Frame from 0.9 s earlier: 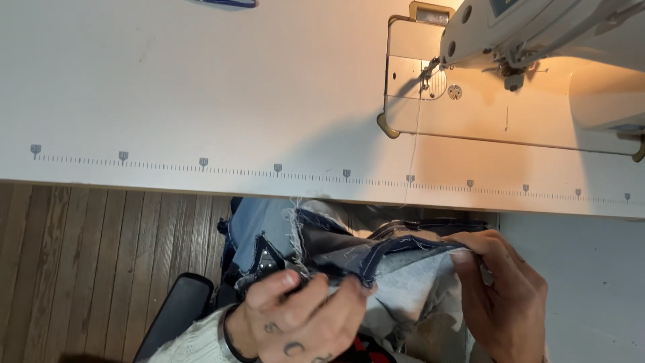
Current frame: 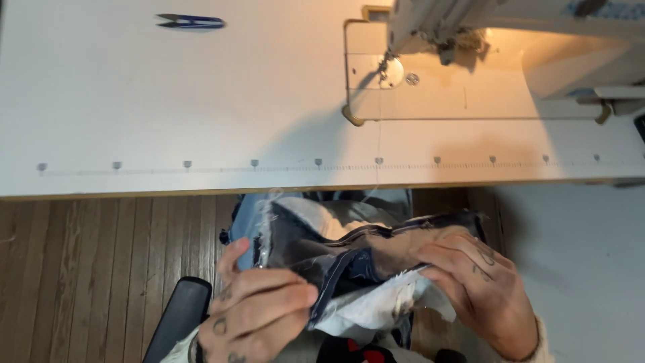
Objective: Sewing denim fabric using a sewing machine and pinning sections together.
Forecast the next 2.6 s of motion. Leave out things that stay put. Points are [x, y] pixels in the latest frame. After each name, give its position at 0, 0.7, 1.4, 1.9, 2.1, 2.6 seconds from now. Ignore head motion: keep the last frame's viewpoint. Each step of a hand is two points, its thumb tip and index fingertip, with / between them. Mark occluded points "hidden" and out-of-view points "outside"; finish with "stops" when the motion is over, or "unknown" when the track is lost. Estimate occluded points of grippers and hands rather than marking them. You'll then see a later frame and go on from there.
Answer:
denim fabric piece: [363, 260] [380, 281] [365, 293] [376, 298] [378, 301] [382, 308]
left hand: [315, 297]/[316, 319] [317, 337]/[320, 352] outside outside/[324, 356] outside/[323, 359] outside
right hand: [417, 273]/[422, 252] [409, 319]/[409, 312] [404, 336]/[404, 335] [400, 339]/[401, 341] [403, 345]/[404, 341] [412, 342]/[409, 344]

